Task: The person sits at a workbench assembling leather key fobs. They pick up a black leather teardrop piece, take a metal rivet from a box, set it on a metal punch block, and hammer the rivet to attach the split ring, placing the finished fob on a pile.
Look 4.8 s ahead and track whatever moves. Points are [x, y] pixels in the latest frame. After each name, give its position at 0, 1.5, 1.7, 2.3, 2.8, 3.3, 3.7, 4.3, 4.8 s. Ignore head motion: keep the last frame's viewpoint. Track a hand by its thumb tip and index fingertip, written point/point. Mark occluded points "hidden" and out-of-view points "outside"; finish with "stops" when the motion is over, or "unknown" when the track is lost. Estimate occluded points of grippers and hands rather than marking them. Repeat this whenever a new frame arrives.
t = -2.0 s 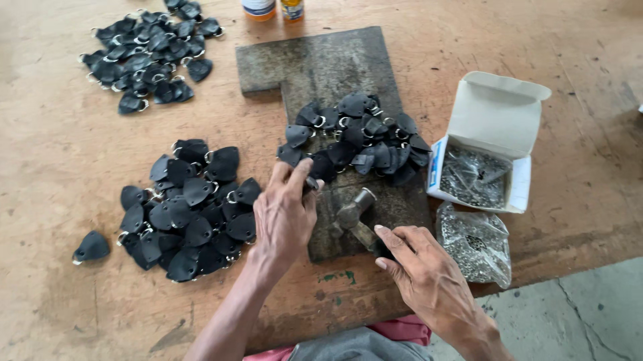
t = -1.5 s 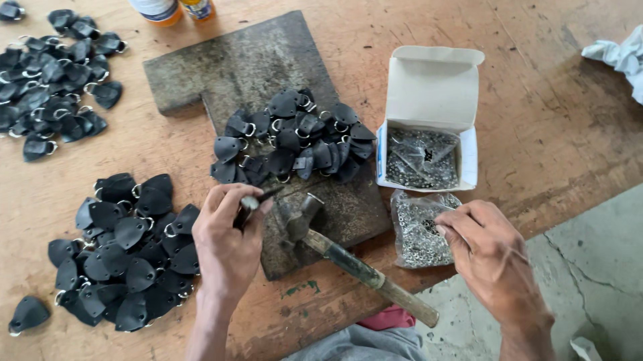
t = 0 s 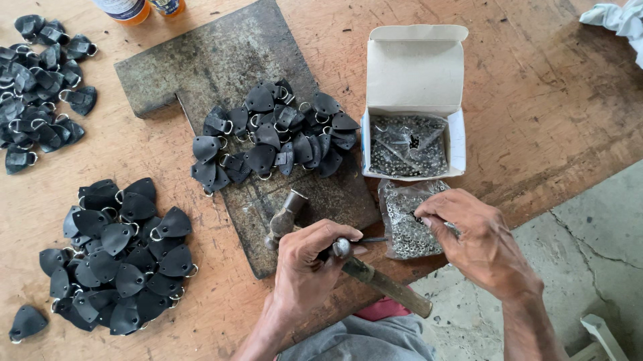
ball-peen hammer with wooden handle: [352, 267] [352, 267] [352, 267] [352, 267] [352, 267] [352, 267] [352, 267] [375, 224] [399, 205]
steel rivet-setting punch: [338, 251] [332, 225] [324, 217] [313, 226] [308, 235] [308, 237] [313, 259] [270, 254] [288, 253]
black leather key fob with ring: [370, 240] [364, 210] [358, 201] [343, 208] [332, 218] [334, 218] [349, 243] [290, 235] [308, 219]
left hand: [351, 247]/[358, 234] [357, 227]/[351, 216] [354, 220]/[350, 209] [344, 228]/[342, 218] [333, 240]/[332, 233] [335, 241]/[331, 235] [340, 262]/[335, 256] [289, 245]/[286, 246] [302, 248]/[295, 240]
right hand: [425, 225]/[420, 213] [416, 152]/[414, 149] [415, 150]/[417, 144] [352, 220]/[347, 210] [343, 231]/[334, 224] [346, 229]/[340, 224] [357, 250]/[359, 230] [344, 214]/[316, 192] [320, 210]/[299, 203]

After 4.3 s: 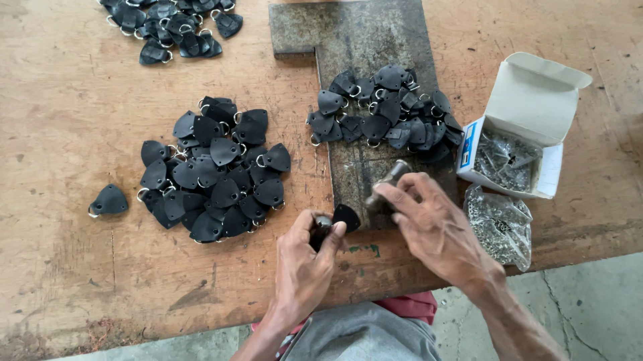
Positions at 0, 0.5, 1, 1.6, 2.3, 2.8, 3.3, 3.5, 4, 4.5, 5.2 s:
ball-peen hammer with wooden handle: [434, 231] [466, 220] [466, 220] [466, 220] [464, 194] outside [465, 222] [446, 221] [413, 229] [409, 239] [405, 256]
steel rivet-setting punch: [320, 229] [333, 234] [296, 218] [333, 202] [359, 201] [370, 193] [342, 184] [346, 192] [276, 160] [331, 126] [309, 169]
black leather key fob with ring: [346, 218] [358, 211] [356, 219] [357, 217] hidden hidden [363, 201] [360, 205] [293, 213] stops
black leather key fob with ring: hidden hidden hidden hidden hidden hidden hidden hidden hidden [333, 145] [332, 172]
left hand: [343, 225]/[336, 227] [351, 233]/[341, 226] [291, 219]/[295, 203] [346, 214]/[348, 203] [354, 212]/[362, 193] [367, 202]/[369, 186] [353, 195]/[350, 191] [354, 198]/[345, 191] [295, 179]/[279, 166] [304, 150]/[318, 135] [331, 181]/[321, 167]
right hand: [394, 217]/[376, 188] [373, 205]/[354, 193] [361, 239]/[351, 190] [358, 235]/[348, 186] [445, 178]/[450, 173] outside/[602, 218] [448, 226]/[447, 204] [421, 214]/[424, 178] [390, 226]/[393, 192] [383, 236]/[388, 201] [484, 249]/[483, 240]

